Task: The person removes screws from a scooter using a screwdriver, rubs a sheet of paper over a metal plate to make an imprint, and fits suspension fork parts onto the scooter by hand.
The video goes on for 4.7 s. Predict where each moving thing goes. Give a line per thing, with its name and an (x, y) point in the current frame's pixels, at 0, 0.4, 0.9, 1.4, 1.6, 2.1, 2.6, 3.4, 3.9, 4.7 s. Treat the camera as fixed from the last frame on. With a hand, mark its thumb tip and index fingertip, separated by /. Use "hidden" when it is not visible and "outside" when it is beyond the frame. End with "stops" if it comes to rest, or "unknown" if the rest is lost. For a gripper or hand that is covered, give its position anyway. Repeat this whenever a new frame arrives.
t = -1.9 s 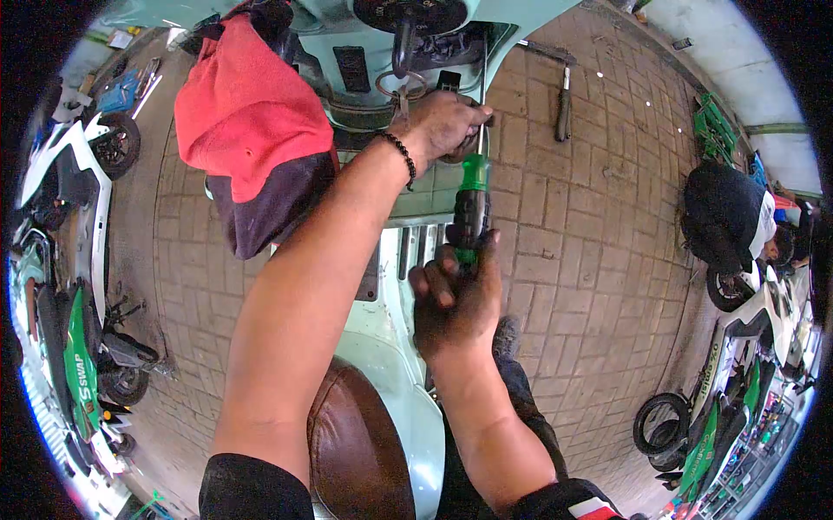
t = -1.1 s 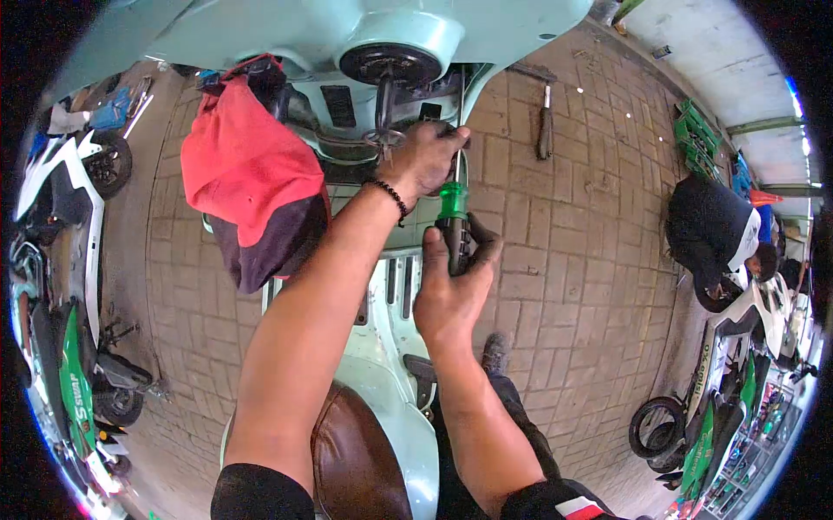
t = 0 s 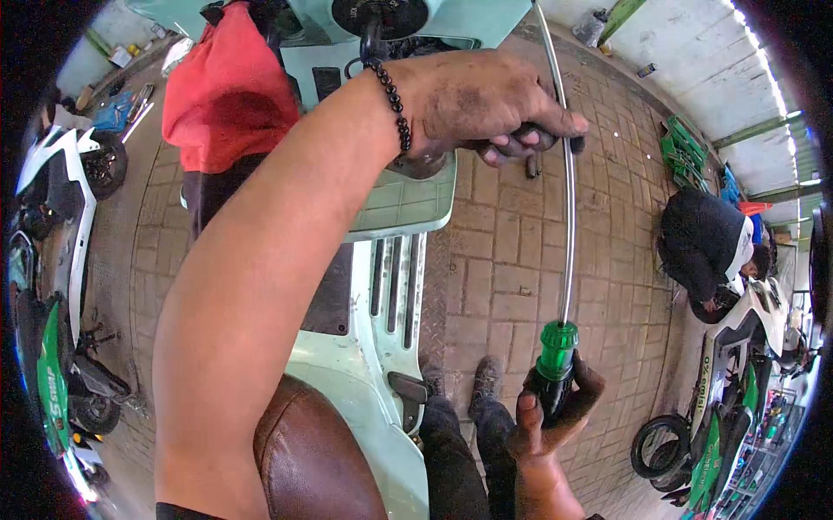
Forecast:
long screwdriver with green and black handle: (566, 292) (598, 298) (564, 281) (545, 276) (563, 256) (589, 258) (607, 268) (583, 260) (553, 265) (560, 253)
small flat black piece: (527, 135) (540, 87) (541, 84) (543, 110) (512, 102) (548, 126) (571, 142) (557, 136) (540, 121) (540, 114)
left hand: (596, 132)/(563, 156) (591, 61)/(560, 87) (568, 51)/(564, 95) (572, 95)/(551, 143) (583, 105)/(549, 149) (605, 127)/(581, 171) (627, 136)/(581, 180) (586, 117)/(566, 174) (572, 95)/(549, 152) (568, 85)/(546, 148)
right hand: (522, 396)/(574, 357) (571, 467)/(607, 369) (596, 404)/(511, 400) (564, 350)/(475, 367) (580, 428)/(511, 405) (600, 435)/(544, 422) (627, 424)/(551, 448) (608, 431)/(531, 417) (565, 413)/(529, 401) (555, 431)/(538, 362)

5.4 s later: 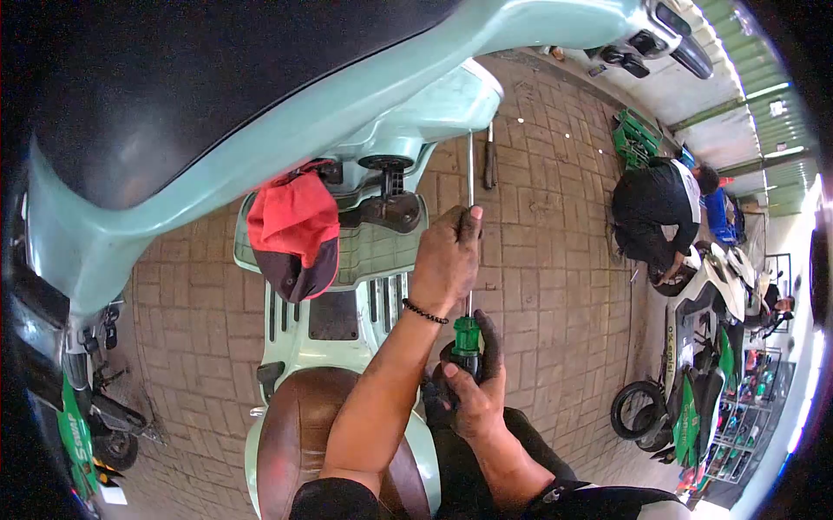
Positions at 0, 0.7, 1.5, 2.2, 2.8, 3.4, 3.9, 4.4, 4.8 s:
long screwdriver with green and black handle: (470, 286) (563, 342) (601, 145) (508, 41) outside outside (203, 36) (197, 70) (246, 62)
small flat black piece: (463, 225) (583, 358) outside outside hidden hidden hidden hidden hidden
left hand: (478, 208)/(469, 232) (582, 365)/(563, 371) outside outside (487, 74)/(504, 85) (482, 47)/(490, 50) outside/(392, 2) (332, 13)/(339, 18) outside/(258, 3)
right hand: (449, 368)/(472, 320) (586, 370)/(582, 381) (624, 136)/(625, 145) (518, 37)/(516, 42) outside outside (214, 18)/(212, 22) (201, 34)/(199, 37) (243, 30)/(246, 44)

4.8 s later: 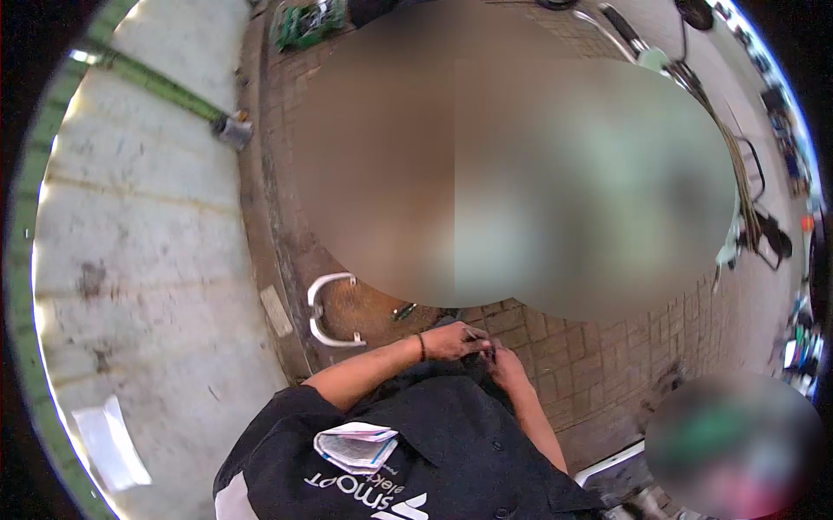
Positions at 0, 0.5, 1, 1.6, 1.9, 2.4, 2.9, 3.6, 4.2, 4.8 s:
long screwdriver with green and black handle: (482, 348) (416, 327) (428, 333) (423, 312) (423, 312) (423, 312) (423, 312) (423, 312) hidden hidden
metal license plate: (276, 311) (276, 311) (276, 311) (269, 303) (273, 307) (277, 308) (291, 303) (334, 297) (253, 377) (252, 431)
small flat black piece: hidden (528, 352) (500, 337) (363, 304) (391, 307) (372, 318) (368, 312) (467, 337) hidden hidden
left hand: (488, 348)/(487, 341) (433, 340)/(428, 339) (412, 323)/(412, 329) (297, 320)/(285, 324) (289, 317)/(272, 322) (284, 321)/(277, 327) (294, 321)/(291, 321) (329, 300)/(327, 289) (264, 386)/(260, 377) (270, 432)/(273, 429)
right hand: (484, 355)/(493, 343) (523, 354)/(527, 349) (494, 340)/(501, 337) (357, 309)/(363, 308) (384, 311)/(394, 309) (365, 320)/(375, 321) (357, 312)/(372, 310) (457, 337)/(467, 331) (192, 377)/(176, 375) (78, 458)/(74, 447)

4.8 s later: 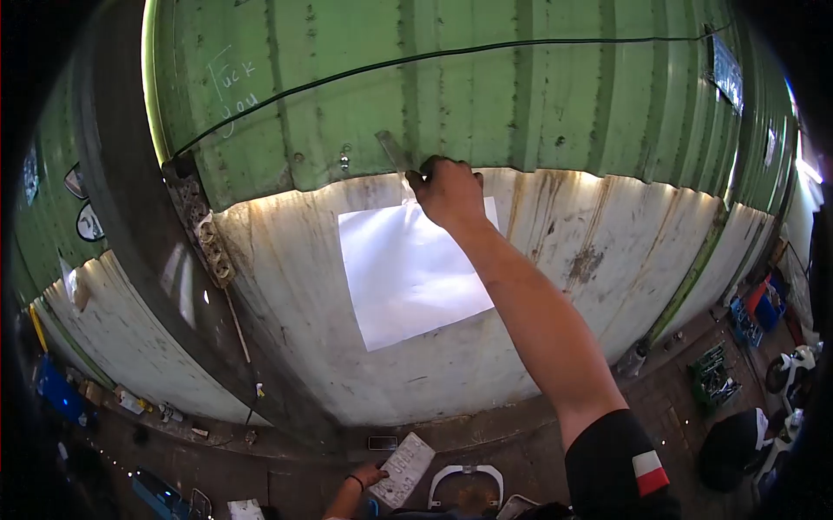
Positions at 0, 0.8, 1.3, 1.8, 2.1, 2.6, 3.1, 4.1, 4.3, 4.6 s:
metal license plate: (402, 469) (393, 466) (439, 467) (500, 496) (537, 514) outside outside hidden hidden hidden
white sheet of paper with tape: (414, 270) (399, 251) (498, 315) (552, 491) (541, 495) (520, 503) (495, 511) outside outside hidden
left hand: (390, 476)/(386, 468) (384, 471)/(377, 467) (412, 469)/(414, 462) (461, 492)/(468, 486) (484, 502)/(493, 494) outside/(516, 515) outside outside unknown
right hand: (414, 182)/(427, 179) (415, 204)/(425, 204) (534, 349)/(537, 344) (516, 486)/(516, 484) (510, 512)/(509, 506) outside/(534, 518) outside unknown

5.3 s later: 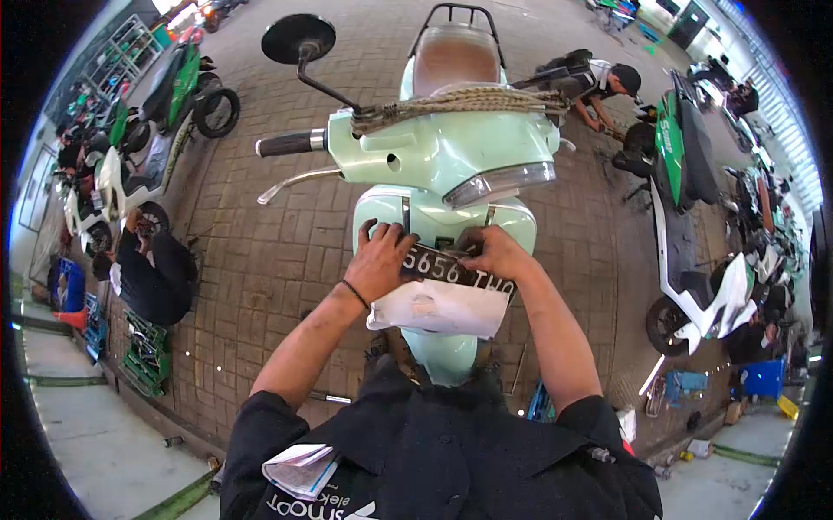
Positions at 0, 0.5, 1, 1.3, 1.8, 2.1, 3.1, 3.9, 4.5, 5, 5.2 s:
white sheet of paper with tape: (439, 308) (433, 321) (449, 289) (442, 289) (423, 301) (427, 302) (433, 292) (434, 293) (446, 292) (443, 304) (441, 308)
left hand: (415, 281)/(410, 238) (403, 279)/(396, 268) (396, 285)/(401, 276) (393, 265)/(402, 263) (400, 284)/(401, 272) (397, 281)/(399, 271) (374, 272)/(366, 263) (371, 262)/(360, 245) (438, 300)/(458, 287) (439, 309)/(459, 288) (442, 330)/(460, 291)
right hand: (461, 265)/(463, 249) (431, 255)/(434, 242) (423, 251)/(435, 220) (413, 254)/(438, 213) (448, 228)/(452, 216) (449, 221)/(466, 205) (496, 280)/(503, 273) (497, 284)/(506, 273) (505, 324)/(495, 318) (456, 341)/(457, 325) (460, 327)/(458, 313)

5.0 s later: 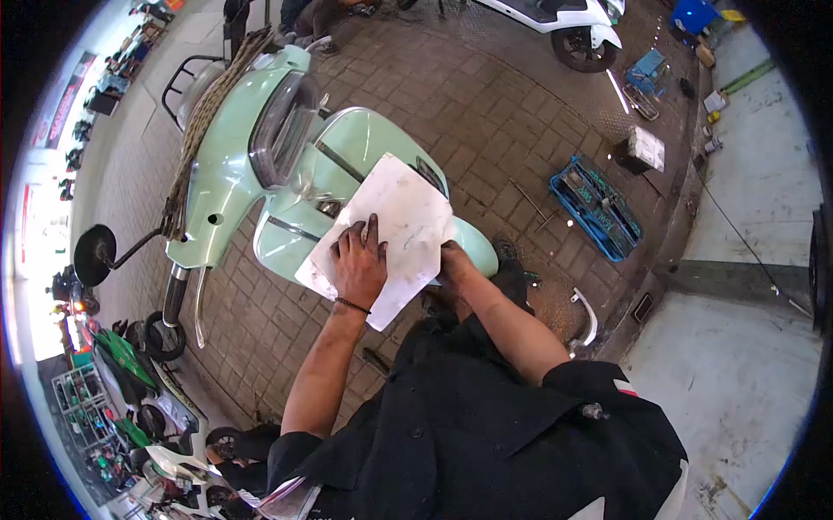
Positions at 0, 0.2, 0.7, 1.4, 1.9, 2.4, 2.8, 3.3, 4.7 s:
left hand: (383, 245)/(373, 215) (403, 255)/(374, 217) (395, 259)/(376, 224) (384, 259)/(375, 226) (394, 276)/(379, 236) (383, 268)/(377, 233) (377, 266)/(379, 233) (386, 269)/(384, 231) (384, 263)/(383, 228)
right hand: (429, 247)/(418, 236) (420, 234)/(410, 228) (413, 227)/(397, 220) (423, 199)/(412, 191) (422, 217)/(410, 211) (413, 217)/(401, 214) (428, 225)/(415, 223) (447, 213)/(440, 214) (432, 227)/(441, 224)

